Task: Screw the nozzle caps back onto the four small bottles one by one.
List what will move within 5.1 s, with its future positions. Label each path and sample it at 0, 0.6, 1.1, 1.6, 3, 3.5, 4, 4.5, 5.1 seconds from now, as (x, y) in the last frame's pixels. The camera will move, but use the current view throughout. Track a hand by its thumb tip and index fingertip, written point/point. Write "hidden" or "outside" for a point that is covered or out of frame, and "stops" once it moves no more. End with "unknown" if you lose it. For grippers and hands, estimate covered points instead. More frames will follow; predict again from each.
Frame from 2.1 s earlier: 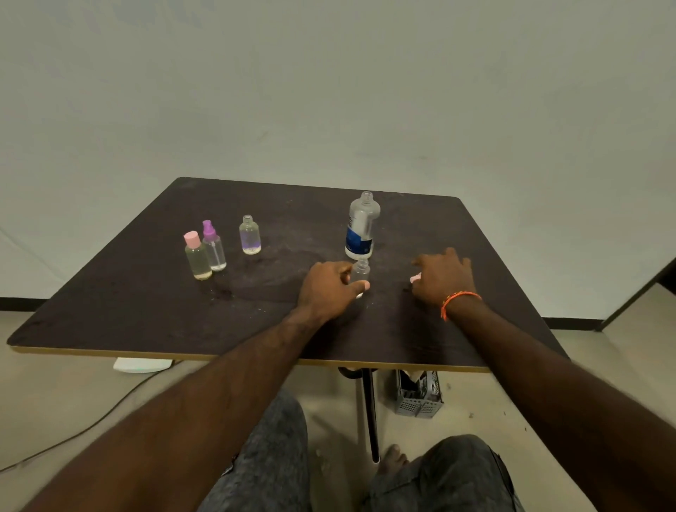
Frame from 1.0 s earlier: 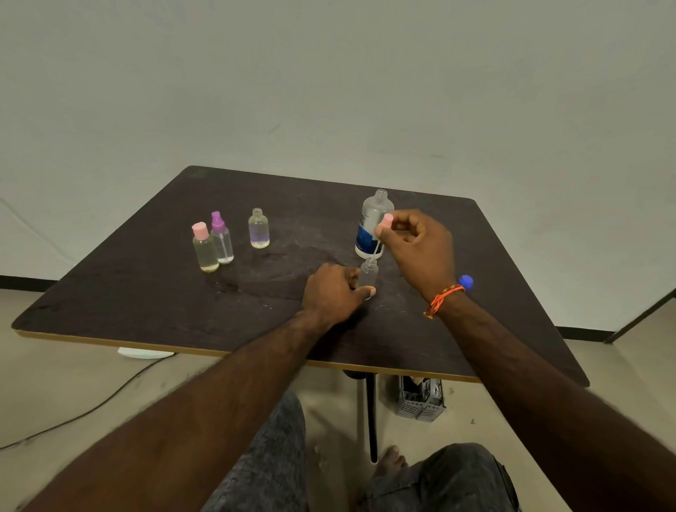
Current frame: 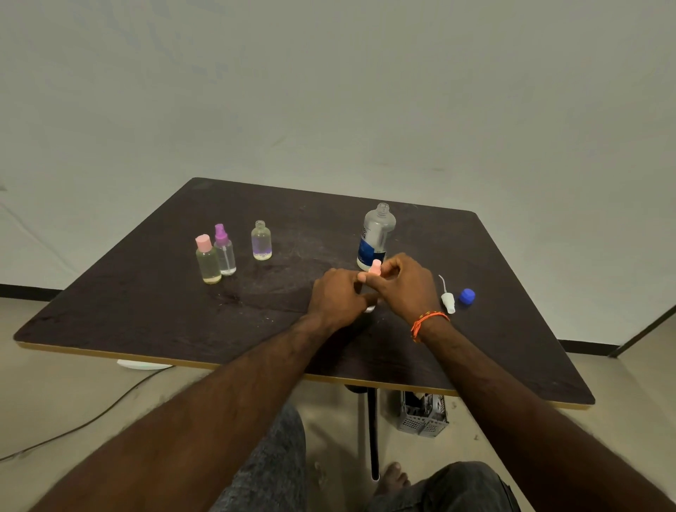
small clear bottle: (370, 295) (368, 293) (370, 294) (370, 296) (190, 285) (189, 274) stops
pink spray nozzle: (376, 268) (374, 270) (378, 268) (378, 269) (187, 263) (184, 250) stops
small purple-tinted bottle: (261, 243) (261, 243) (261, 243) (261, 243) (261, 243) (261, 243) (261, 243) (262, 238) (314, 270)
left hand: (375, 293)/(366, 293) (380, 298)/(366, 295) (378, 299)/(365, 290) (375, 299)/(362, 294) (204, 286)/(191, 284) (205, 286)/(181, 271) (289, 286)/(266, 249) (274, 276)/(248, 233) (316, 290)/(304, 258)
right hand: (361, 275)/(380, 263) (368, 276)/(377, 250) (365, 273)/(383, 254) (356, 274)/(376, 253) (202, 283)/(200, 270) (213, 282)/(209, 272) (300, 261)/(300, 249) (260, 252)/(265, 227) (307, 279)/(321, 259)

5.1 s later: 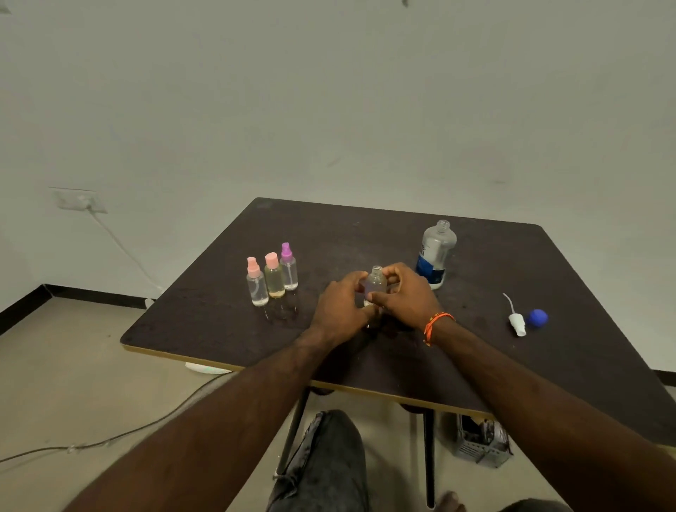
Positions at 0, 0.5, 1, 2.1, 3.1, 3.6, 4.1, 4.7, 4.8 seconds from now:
small purple-tinted bottle: (374, 287) (425, 316) (427, 321) stops
white spray nozzle: (518, 323) (518, 323) (517, 318) (450, 287) (437, 297) (434, 295) (435, 295) (434, 300) (432, 301)
left hand: (377, 307)/(364, 275) (432, 332)/(421, 304) (437, 334)/(419, 303) (436, 337)/(416, 306) (442, 328)/(425, 306) (440, 330)/(424, 317) (439, 329)/(424, 319) (439, 333)/(425, 325) (439, 333)/(424, 324)
right hand: (368, 297)/(381, 277) (424, 325)/(435, 304) (512, 314)/(529, 316) (444, 295)/(444, 288) (433, 298)/(442, 298) (418, 306)/(443, 297) (421, 305)/(434, 287) (427, 310)/(428, 277) (438, 306)/(425, 279)

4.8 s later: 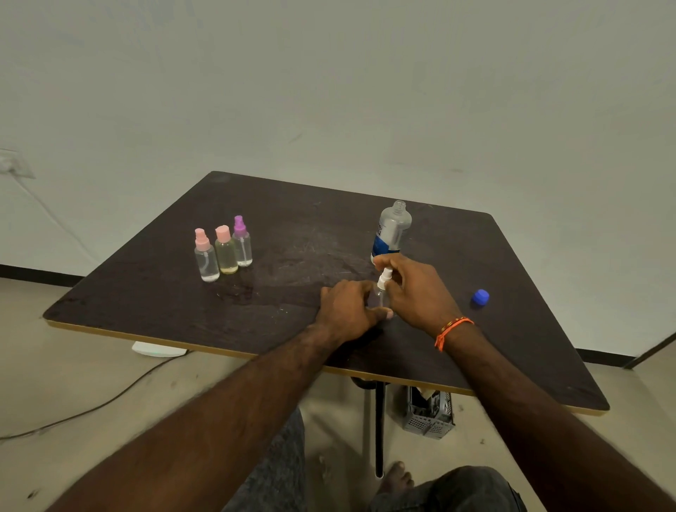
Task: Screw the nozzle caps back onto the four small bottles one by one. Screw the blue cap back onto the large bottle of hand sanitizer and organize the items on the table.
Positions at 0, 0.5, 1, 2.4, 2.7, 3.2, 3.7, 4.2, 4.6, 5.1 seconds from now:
small purple-tinted bottle: (378, 300) (379, 299) (378, 299) (312, 265) (286, 250) (261, 238) stops
white spray nozzle: (384, 278) (385, 278) (385, 278) (315, 245) (284, 226) (260, 216) stops
large bottle with blue label: (390, 234) (390, 234) (390, 234) (390, 234) (390, 234) (390, 234) (390, 234) (392, 232) (391, 237) (378, 269)
left hand: (390, 309)/(377, 301) (392, 308)/(377, 298) (392, 306)/(378, 296) (317, 266)/(305, 256) (298, 261)/(277, 238) (298, 259)/(266, 233) (331, 274)/(323, 242) (401, 259)/(369, 227) (394, 245)/(386, 222) (393, 281)/(379, 250)
right hand: (389, 283)/(379, 256) (390, 282)/(384, 260) (388, 283)/(387, 257) (309, 256)/(314, 250) (283, 239)/(283, 232) (267, 235)/(265, 224) (344, 254)/(340, 248) (418, 259)/(422, 240) (399, 254)/(404, 228) (400, 280)/(400, 256)

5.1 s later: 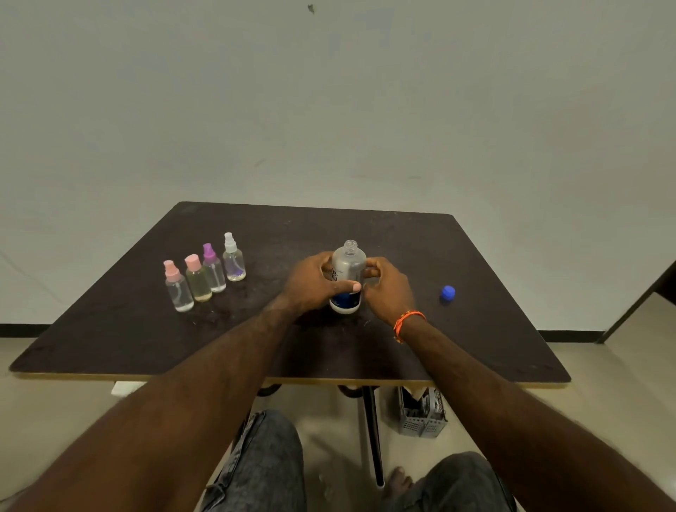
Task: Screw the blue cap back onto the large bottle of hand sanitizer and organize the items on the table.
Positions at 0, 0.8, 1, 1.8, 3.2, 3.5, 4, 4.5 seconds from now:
blue cap: (448, 292) (449, 292) (441, 289) (351, 242) stops
right hand: (369, 287)/(367, 264) (450, 298)/(447, 286) (436, 291)/(436, 283) (352, 245)/(348, 234) (346, 245)/(343, 218) (342, 242)/(349, 224) (331, 249)/(349, 232) (326, 253)/(343, 219)

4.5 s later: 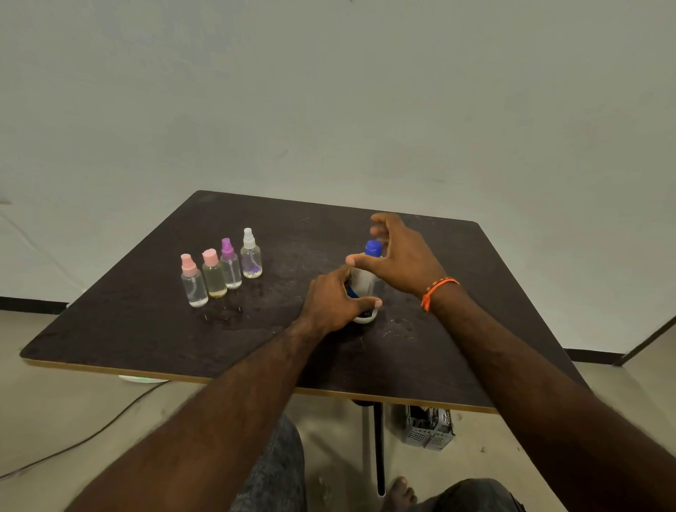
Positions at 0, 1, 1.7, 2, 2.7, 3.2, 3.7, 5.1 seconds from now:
small clear bottle: (194, 288) (194, 288) (194, 288) (194, 288) (194, 288) (194, 288) (194, 288) (203, 271)
pink spray nozzle: (188, 263) (188, 263) (188, 263) (188, 263) (188, 263) (188, 263) (188, 263) (199, 248)
large bottle with blue label: (364, 286) (365, 286) (363, 286) (372, 283) (449, 282) stops
blue cap: (373, 248) (374, 248) (373, 249) (380, 246) (463, 248) stops
left hand: (381, 300)/(357, 269) (380, 303)/(358, 274) (381, 305)/(360, 275) (384, 306)/(371, 281) (454, 306)/(438, 274) (343, 261)/(334, 231) (211, 285)/(165, 249) (223, 284)/(214, 263)
right hand: (351, 258)/(370, 223) (367, 257)/(369, 226) (357, 261)/(379, 234) (373, 290)/(381, 267) (449, 288)/(463, 266) (351, 284)/(346, 263) (264, 279)/(271, 244) (236, 278)/(244, 259)

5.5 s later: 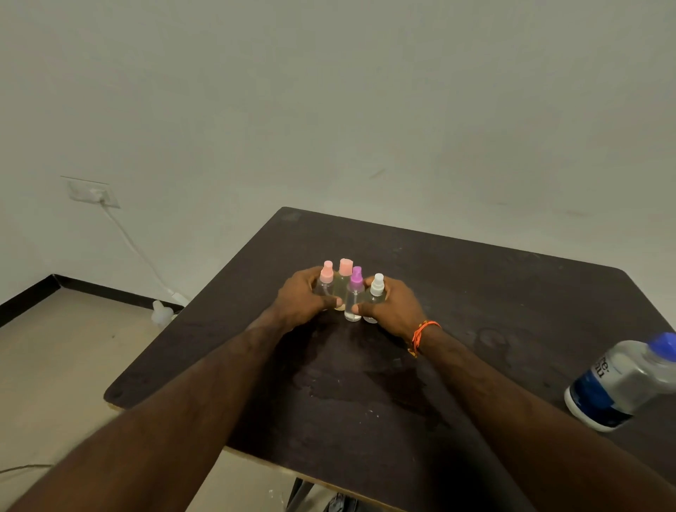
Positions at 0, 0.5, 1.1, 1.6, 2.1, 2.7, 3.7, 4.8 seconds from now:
small clear bottle: (324, 292) (347, 258) (354, 231) stops
pink spray nozzle: (327, 271) (349, 236) (356, 210) stops
small purple-tinted bottle: (374, 306) (390, 267) (396, 236) stops
white spray nozzle: (378, 284) (394, 247) (400, 214) stops
small yellowish bottle with pink cap: (342, 283) (364, 250) (369, 226) stops
small bottle with purple nozzle: (355, 295) (375, 257) (383, 225) stops
large bottle with blue label: (617, 385) (617, 385) (617, 385) (617, 385) (617, 385) (617, 385) (610, 375) (574, 257)
blue cap: (664, 346) (664, 346) (664, 346) (664, 346) (664, 346) (664, 346) (656, 334) (598, 223)
left hand: (342, 304)/(341, 283) (360, 266)/(360, 253) (368, 238)/(365, 224) (372, 240)/(356, 211) (367, 271)/(340, 241) (496, 385)/(471, 319) (598, 444)/(596, 341) (574, 296)/(573, 239)
right hand: (353, 310)/(358, 295) (373, 269)/(377, 259) (382, 236)/(383, 230) (384, 248)/(399, 222) (421, 283)/(429, 247) (512, 387)/(508, 343) (655, 423)/(648, 379) (566, 282)/(589, 253)

